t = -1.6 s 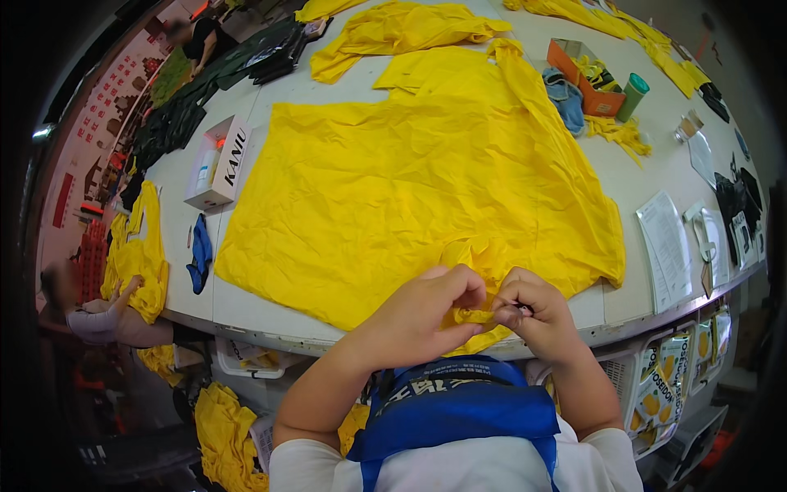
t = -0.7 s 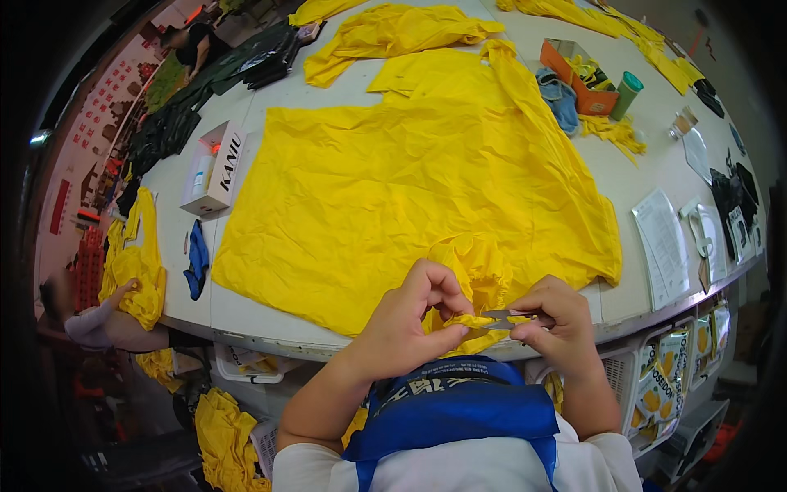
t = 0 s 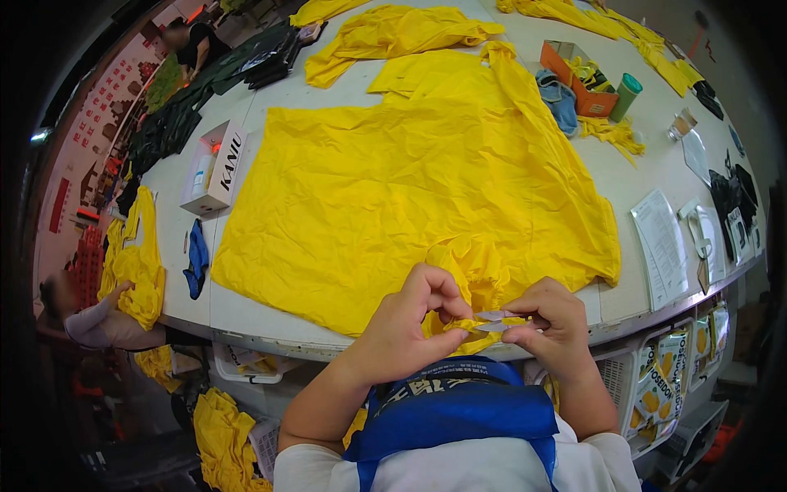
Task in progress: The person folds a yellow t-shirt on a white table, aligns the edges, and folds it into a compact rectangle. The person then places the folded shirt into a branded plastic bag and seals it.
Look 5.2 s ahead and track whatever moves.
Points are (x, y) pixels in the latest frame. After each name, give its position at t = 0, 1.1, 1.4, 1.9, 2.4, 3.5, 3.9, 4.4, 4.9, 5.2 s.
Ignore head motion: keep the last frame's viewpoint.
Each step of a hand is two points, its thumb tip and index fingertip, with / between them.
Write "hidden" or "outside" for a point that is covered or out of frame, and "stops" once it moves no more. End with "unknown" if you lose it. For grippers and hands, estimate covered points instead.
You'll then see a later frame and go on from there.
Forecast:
yellow long-sleeved garment: (414, 212) (409, 211) (408, 212) (397, 214) (355, 236) (342, 231) (378, 218) (366, 220) (365, 220) (383, 219)
small metal thread snips: (503, 321) (500, 326) (499, 328) (622, 282) (628, 280) stops
left hand: (462, 334)/(449, 294) (466, 343)/(456, 298) (463, 341)/(455, 298) (319, 300)/(311, 287) (492, 380)/(502, 350) (405, 293)/(396, 249) (311, 278)/(311, 271) (304, 291)/(286, 285) (283, 277)/(285, 268) (274, 279)/(277, 273)
right hand: (498, 340)/(509, 314) (499, 343)/(513, 317) (500, 344)/(513, 319) (620, 262)/(628, 258) (511, 309)/(484, 294) (467, 276)/(458, 261) (441, 327)/(429, 303) (470, 343)/(446, 327) (472, 323)/(473, 300) (512, 288)/(537, 274)

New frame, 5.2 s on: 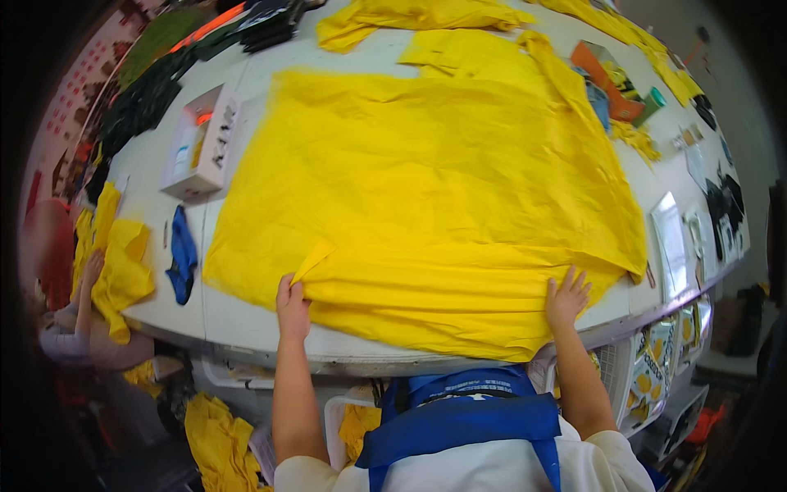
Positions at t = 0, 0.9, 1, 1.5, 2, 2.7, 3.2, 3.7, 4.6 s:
yellow long-sleeved garment: (430, 209) (417, 209) (418, 208) (406, 212) (421, 250) (451, 224) (416, 229) (374, 230) (410, 243)
left hand: (295, 283)/(297, 275) (323, 267)/(328, 259) (303, 261)/(303, 255) (263, 297)/(258, 292) (248, 350)/(243, 339) (491, 281)/(494, 251) (237, 291)/(212, 288) (223, 284)/(221, 278) (287, 213)/(280, 195)
right hand: (551, 282)/(573, 269) (583, 274)/(599, 265) (583, 275)/(599, 266) (540, 363)/(539, 345) (576, 363)/(578, 353) (562, 216)/(570, 223) (566, 216)/(571, 222) (584, 216)/(587, 222) (572, 235)/(575, 241)

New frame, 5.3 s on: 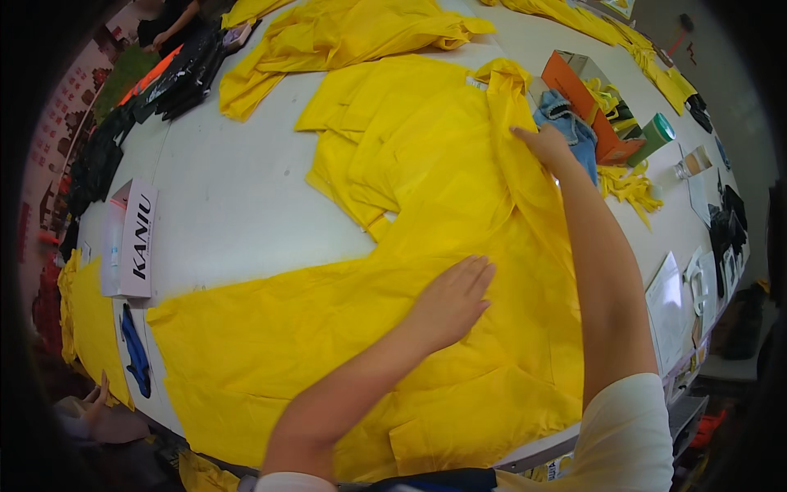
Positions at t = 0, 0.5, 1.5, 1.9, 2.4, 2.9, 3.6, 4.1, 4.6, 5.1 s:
yellow long-sleeved garment: (400, 357) (405, 347) (404, 370) (418, 370) (423, 362) (365, 376) (305, 444) (313, 435) (311, 409) (353, 368)
left hand: (479, 308)/(485, 269) (505, 290)/(513, 255) (398, 322)/(385, 292) (484, 257)/(468, 262) (467, 245)/(460, 232) (269, 323)/(258, 312) outside/(328, 445) outside (304, 395)/(297, 372) (246, 345)/(252, 329)
right hand: (532, 130)/(545, 128) (507, 145)/(520, 139) (569, 317)/(569, 297) (557, 319)/(556, 319) (565, 345)/(571, 342) (549, 334)/(557, 312) outside/(402, 437) (442, 438)/(455, 430) (395, 429)/(397, 413) (473, 295)/(483, 260)

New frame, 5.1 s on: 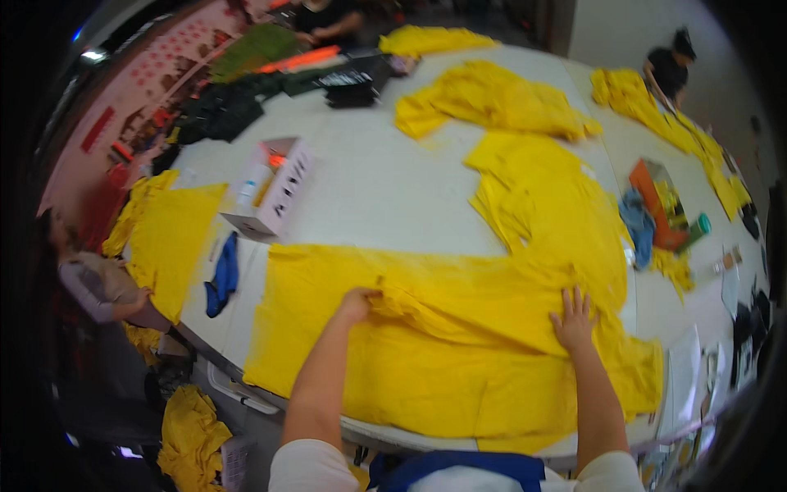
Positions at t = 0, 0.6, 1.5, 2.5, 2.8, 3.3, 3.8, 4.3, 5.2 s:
yellow long-sleeved garment: (455, 344) (449, 345) (442, 342) (446, 346) (448, 346) (438, 375) (470, 397) (481, 394) (411, 378)
left hand: (367, 302)/(376, 292) (393, 320)/(388, 303) (407, 281)/(405, 270) (382, 268)/(376, 259) (388, 262)/(392, 243) (351, 323)/(353, 322) (393, 417)/(394, 393) (400, 412)/(399, 386) (270, 312)/(278, 300)
right hand: (556, 313)/(568, 291) (573, 286)/(572, 279) (577, 263)/(580, 264) (578, 265)/(582, 266) (576, 269)/(580, 264) (624, 358)/(625, 350) (581, 425)/(582, 417) (645, 348)/(645, 345) (543, 381)/(550, 361)

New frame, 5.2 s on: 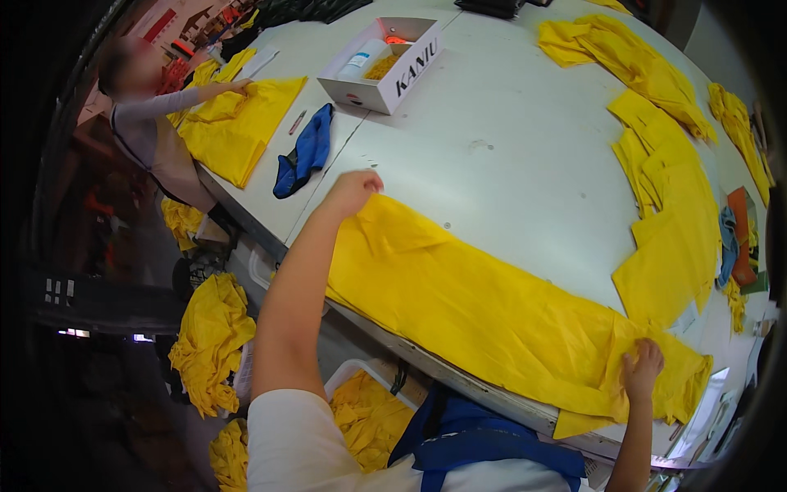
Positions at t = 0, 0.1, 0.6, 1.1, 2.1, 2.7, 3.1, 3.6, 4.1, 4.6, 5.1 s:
yellow long-sleeved garment: (510, 314) (506, 315) (480, 310) (474, 337) (503, 302) (492, 305) (492, 307) (517, 330) (526, 315) (528, 316) (628, 336)
left hand: (371, 198)/(384, 186) (366, 198)/(384, 178) (374, 179)/(374, 194) (377, 237)/(406, 211) (365, 200)/(359, 197) (345, 197)/(335, 199) (322, 268)/(319, 268) (366, 309)/(370, 304) (372, 282)/(369, 271) (422, 286)/(420, 233) (664, 403)/(681, 387)
right hand: (628, 358)/(640, 339) (623, 342)/(636, 321) (512, 304)/(522, 290) (508, 342)/(516, 330) (528, 281)/(531, 270) (523, 290)/(526, 260) (503, 363)/(505, 334) (560, 385)/(595, 356) (576, 384)/(576, 355) (526, 382)/(559, 352) (533, 376)/(542, 355)

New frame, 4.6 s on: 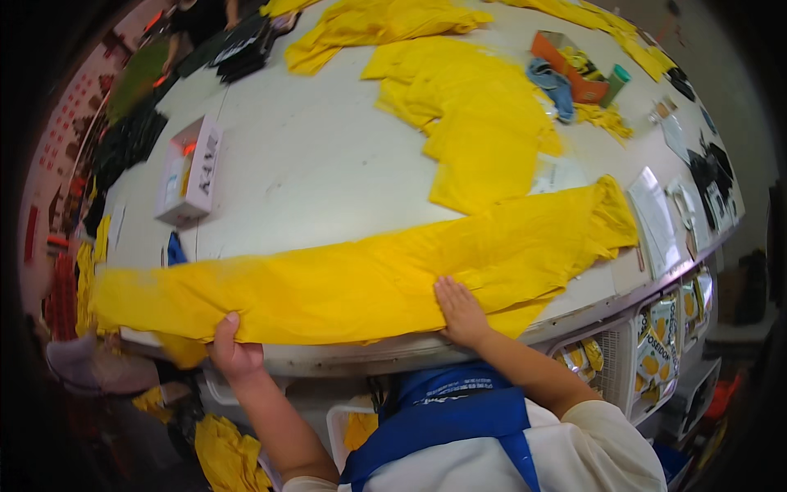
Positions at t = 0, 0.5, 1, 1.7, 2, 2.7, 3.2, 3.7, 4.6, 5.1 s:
yellow long-sleeved garment: (387, 283) (530, 220) (554, 220) (544, 231) (540, 235) (545, 232) (556, 234) (563, 230) (528, 240) (524, 241)
left hand: (240, 320)/(222, 290) (591, 243)/(596, 217) (461, 287)/(454, 249) (454, 299)/(439, 267) (452, 296)/(438, 265) (451, 297)/(437, 266) (444, 298)/(432, 265) (479, 306)/(474, 267) (404, 336)/(410, 311) (532, 247)/(542, 227)
right hand: (435, 330)/(435, 288) (429, 321)/(425, 301) (620, 175)/(626, 164) (622, 194)/(618, 195) (590, 249)/(582, 242) (627, 246)/(624, 245) (650, 260)/(650, 250) (645, 260)/(645, 254) (621, 211)/(624, 213) (614, 238)/(612, 230)

